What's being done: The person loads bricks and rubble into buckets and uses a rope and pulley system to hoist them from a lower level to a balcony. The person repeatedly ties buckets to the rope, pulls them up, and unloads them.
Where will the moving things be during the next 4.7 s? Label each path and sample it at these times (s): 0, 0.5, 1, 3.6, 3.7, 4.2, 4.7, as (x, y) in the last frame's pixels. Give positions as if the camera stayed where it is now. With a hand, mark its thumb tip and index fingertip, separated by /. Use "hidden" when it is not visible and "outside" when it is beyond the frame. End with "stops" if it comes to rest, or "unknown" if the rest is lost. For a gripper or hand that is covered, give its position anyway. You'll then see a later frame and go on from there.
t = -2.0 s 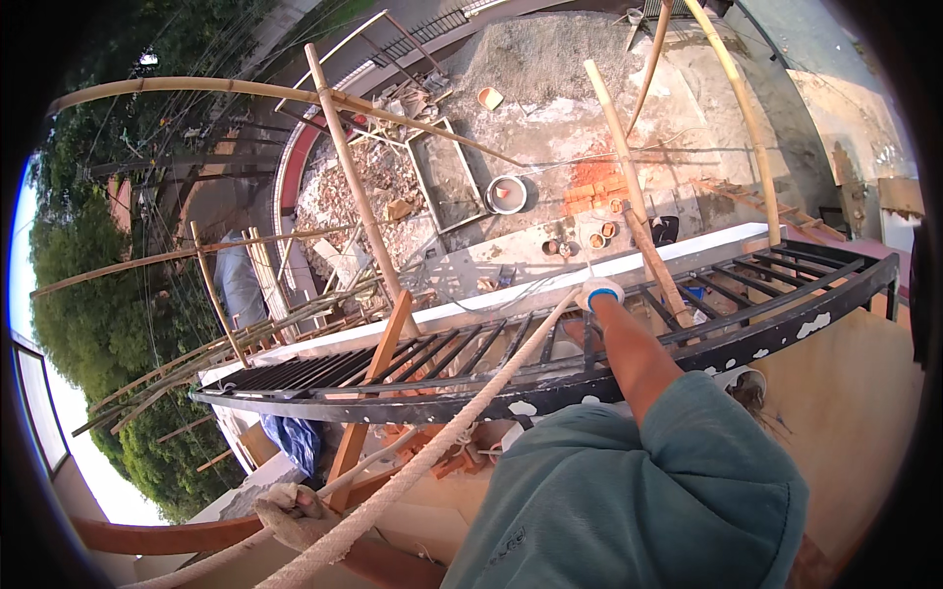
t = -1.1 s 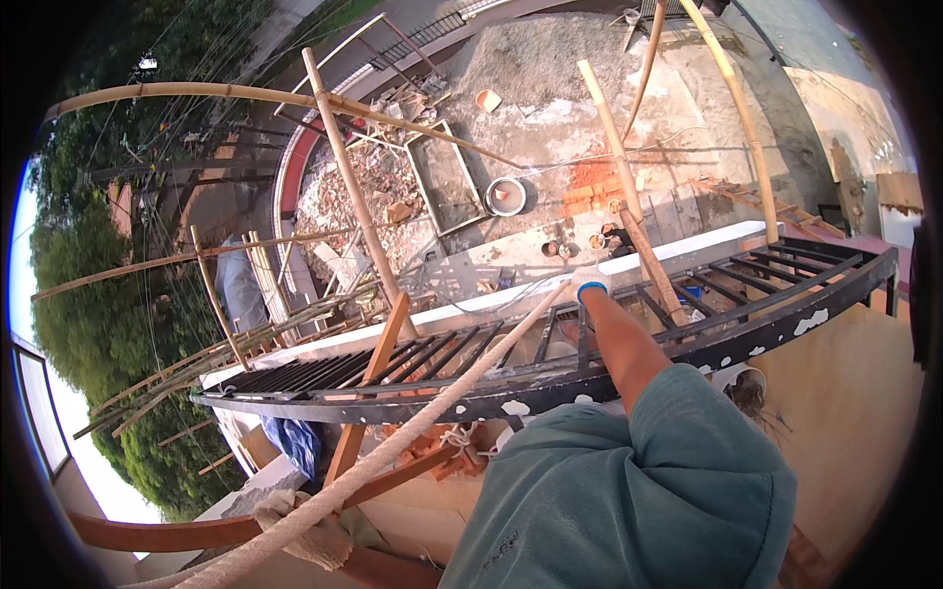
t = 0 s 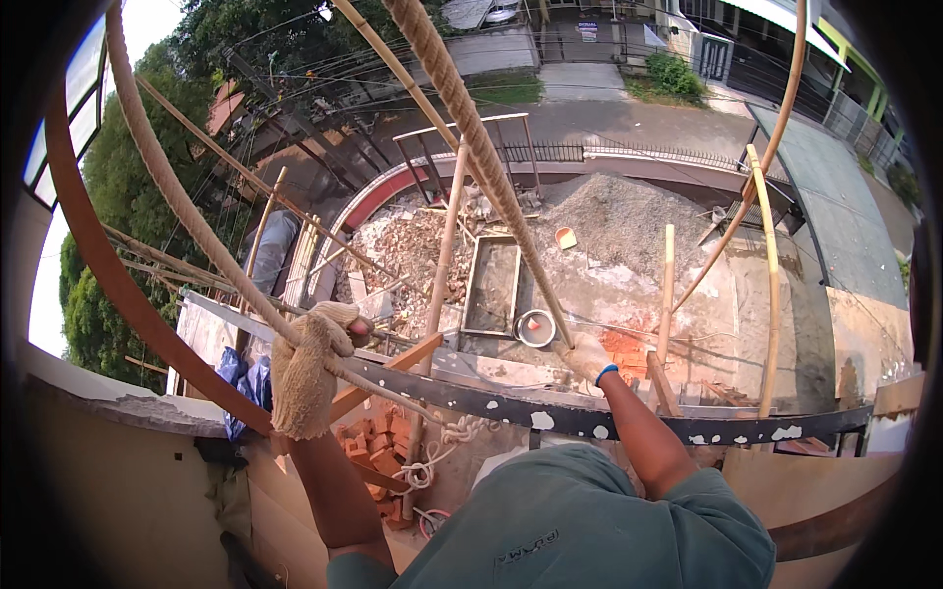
thick beige rope: (317, 353) (429, 303) (422, 360) hidden (202, 239) (132, 183) (281, 411)
left hand: (311, 315)/(343, 350) (396, 343)/(411, 355) (421, 379)/(423, 394) unknown
right hand: (553, 343)/(561, 345) (591, 354)/(600, 352) (593, 379)/(605, 375) (615, 382)/(619, 389) (610, 383)/(615, 390) (606, 380)/(613, 384) unknown

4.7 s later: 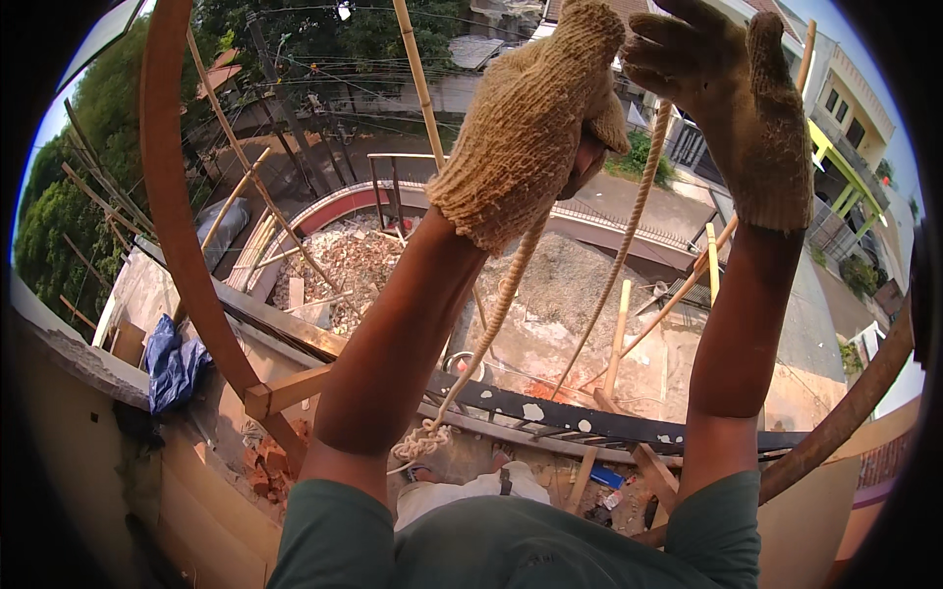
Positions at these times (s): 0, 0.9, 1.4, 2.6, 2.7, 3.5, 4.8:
thick beige rope: (523, 258) (536, 410) (626, 383) (512, 434) (515, 450) (538, 358) (418, 505)
left hand: (623, 49)/(618, 104) (509, 462)/(512, 459) outside/(750, 19) (419, 561)/(455, 564) (419, 559)/(452, 563) unknown
right hand: (776, 36)/(682, 34) (674, 281)/(607, 351) (518, 521)/(504, 513) unknown

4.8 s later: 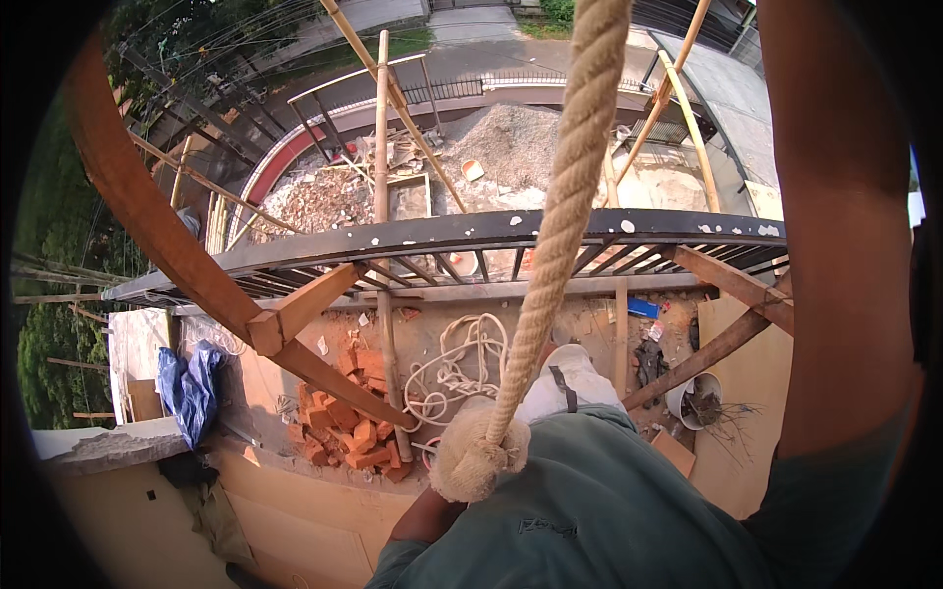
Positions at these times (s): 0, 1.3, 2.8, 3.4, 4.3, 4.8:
thick beige rope: (538, 309) (411, 150) (505, 200) (528, 182) (330, 68) (339, 138)
pale green bucket: hidden (557, 104) (557, 104) (557, 104) (476, 144) (569, 68)
red bucket: hidden (570, 133) (570, 133) (570, 133) (428, 169) (458, 32)
metal double hook: hidden hidden hidden hidden (450, 102) outside
left hand: (493, 432)/(510, 440) outside (499, 282)/(502, 292) (473, 323)/(471, 318) (384, 49)/(388, 56) (384, 250)/(382, 261)

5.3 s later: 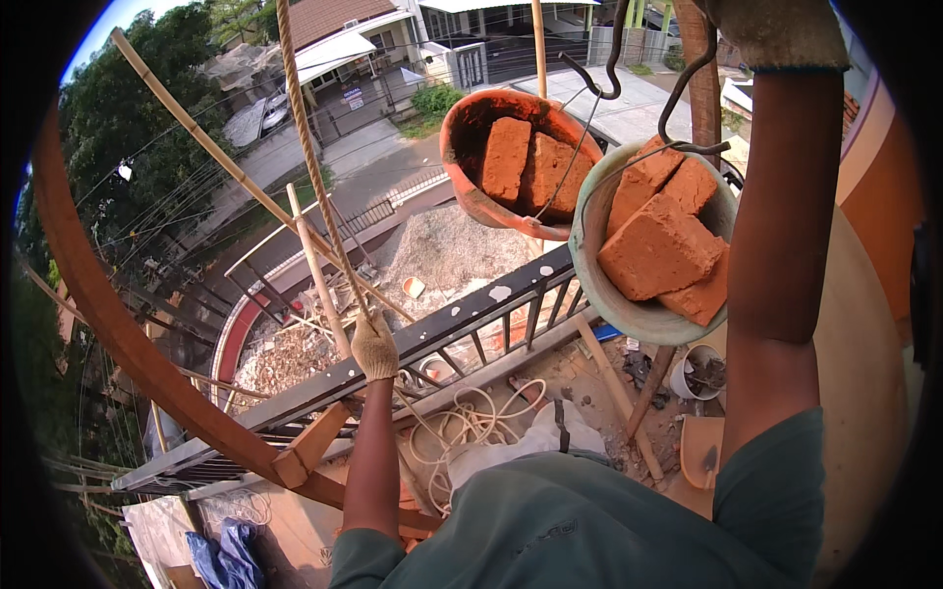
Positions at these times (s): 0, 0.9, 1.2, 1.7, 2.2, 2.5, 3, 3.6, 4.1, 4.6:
thick beige rope: (346, 265) (613, 478) (628, 501) (602, 524) (596, 531) (600, 514) (589, 483) (630, 526) (632, 456) (571, 516)
pale green bucket: (656, 243) (682, 528) (679, 551) (642, 559) (636, 560) (636, 560) (636, 560) (636, 560) (636, 560) (627, 563)
red bucket: (519, 162) (678, 486) (688, 521) (662, 543) stops
metal double hook: (648, 81) (675, 523) (674, 545) (641, 562) (619, 588) outside (624, 554) (649, 519) (639, 468) (648, 477)
left hand: (364, 321)/(362, 327) (474, 342)/(470, 363) (535, 346)/(525, 366) (546, 375)/(508, 369) (577, 511)/(568, 506) (560, 508)/(546, 500) (601, 512)/(611, 501) (629, 539)/(617, 535) (628, 462)/(624, 457) (648, 469)/(652, 455)

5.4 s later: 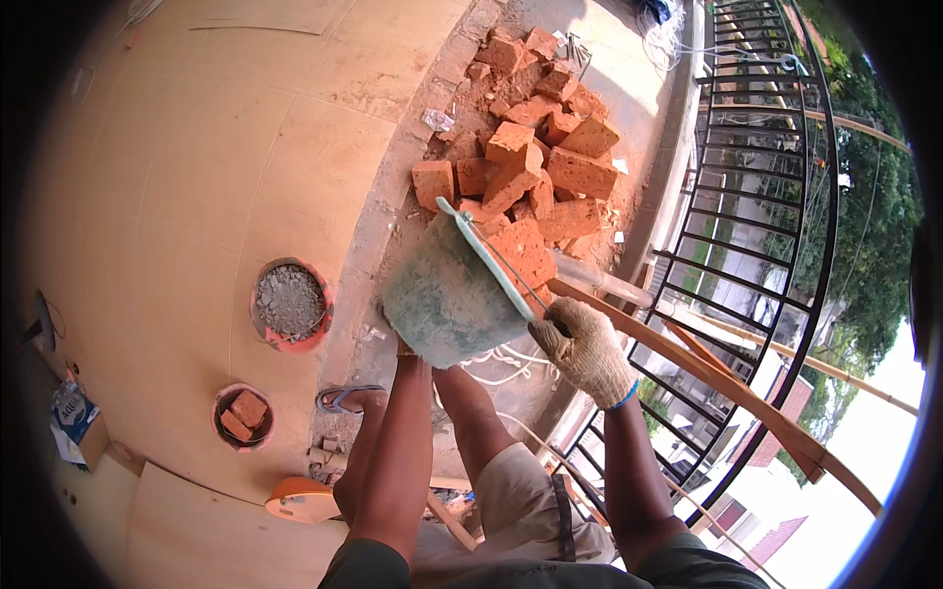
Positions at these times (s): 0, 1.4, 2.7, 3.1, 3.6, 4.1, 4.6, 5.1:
pale green bucket: (460, 289) (267, 418) (206, 346) stops
red bucket: (243, 417) (243, 417) (363, 413) (358, 267) (488, 131) (545, 156) (606, 149) (381, 361)
left hand: (390, 284)/(425, 267) (300, 438)/(296, 443) (368, 459)/(373, 464) (414, 311)/(413, 284) (377, 372)/(373, 366) (344, 479)/(343, 475) (387, 452)/(386, 442) (345, 432)/(340, 423)
right hand: (535, 325)/(553, 325) (281, 415)/(292, 403) (427, 412)/(424, 409) (413, 334)/(409, 330) (546, 112)/(534, 126) (570, 177)/(575, 162) (604, 184)/(618, 163) (381, 415)/(384, 408)

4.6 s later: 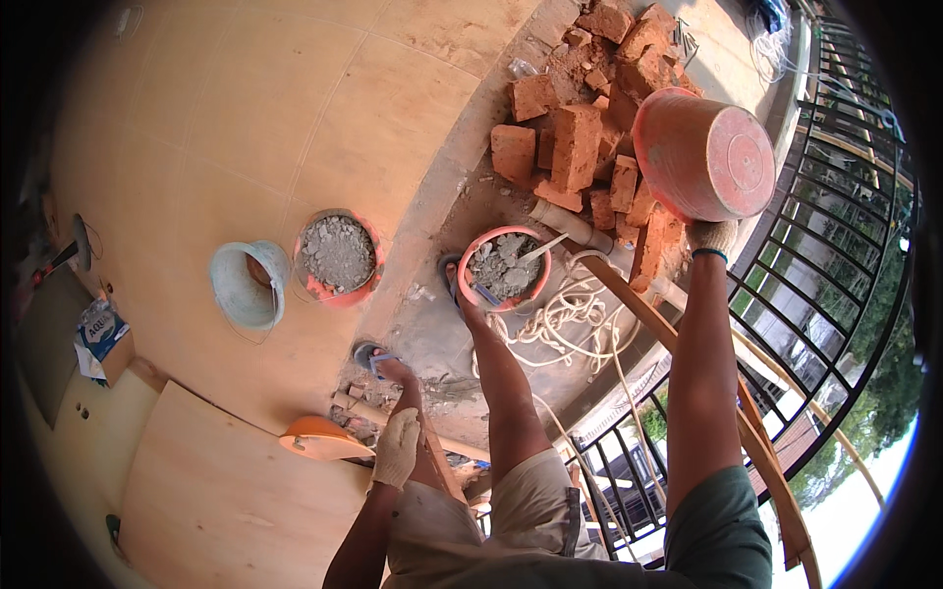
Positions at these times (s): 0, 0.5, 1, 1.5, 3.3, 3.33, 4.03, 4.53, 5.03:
thick beige rope: (567, 324) (567, 324) (567, 324) (567, 324) (549, 316) (545, 325) (547, 330) (558, 315) (544, 331)
red bucket: (704, 156) (423, 334) (285, 364) (271, 264) (424, 344) (424, 344) (424, 344) (422, 338) (411, 337)
left hand: (413, 424)/(414, 413) (376, 396)/(372, 383) (284, 414)/(272, 390) (270, 315)/(268, 322) (351, 326)/(345, 316) (354, 326)/(350, 316) (342, 346)/(340, 346) (394, 336)/(385, 321) (376, 337)/(371, 323)
right hand: (696, 194)/(715, 176) (415, 391)/(421, 384) (285, 399)/(279, 391) (285, 284)/(296, 257) (472, 415)/(475, 404) (474, 416)/(477, 404) (488, 420)/(488, 413) (476, 430)/(482, 407) (472, 422)/(473, 416)

